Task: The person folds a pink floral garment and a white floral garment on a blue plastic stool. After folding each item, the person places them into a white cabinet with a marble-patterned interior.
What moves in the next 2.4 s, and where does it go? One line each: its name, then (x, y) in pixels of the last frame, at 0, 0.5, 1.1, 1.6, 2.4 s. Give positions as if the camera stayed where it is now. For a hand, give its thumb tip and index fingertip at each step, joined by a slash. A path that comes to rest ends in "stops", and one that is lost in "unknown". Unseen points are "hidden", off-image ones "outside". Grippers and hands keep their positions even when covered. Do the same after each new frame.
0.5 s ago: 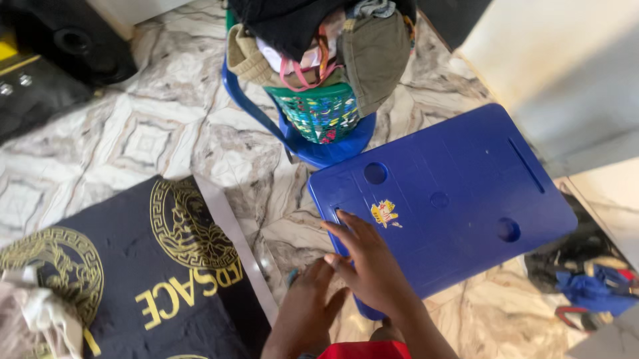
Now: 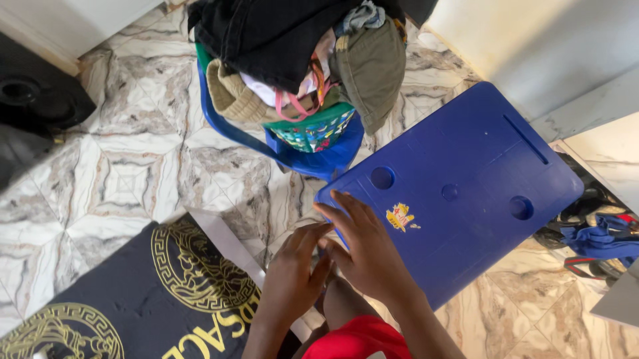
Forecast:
black garment: (278, 36) (278, 36) outside outside outside
pink floral garment with white satin lining: (295, 88) (295, 88) (275, 43) (280, 44) outside
left hand: (327, 257)/(329, 224) (300, 120)/(295, 90) (272, 43)/(272, 11) outside outside
right hand: (325, 244)/(318, 202) (292, 77)/(317, 47) outside (300, 6)/outside outside

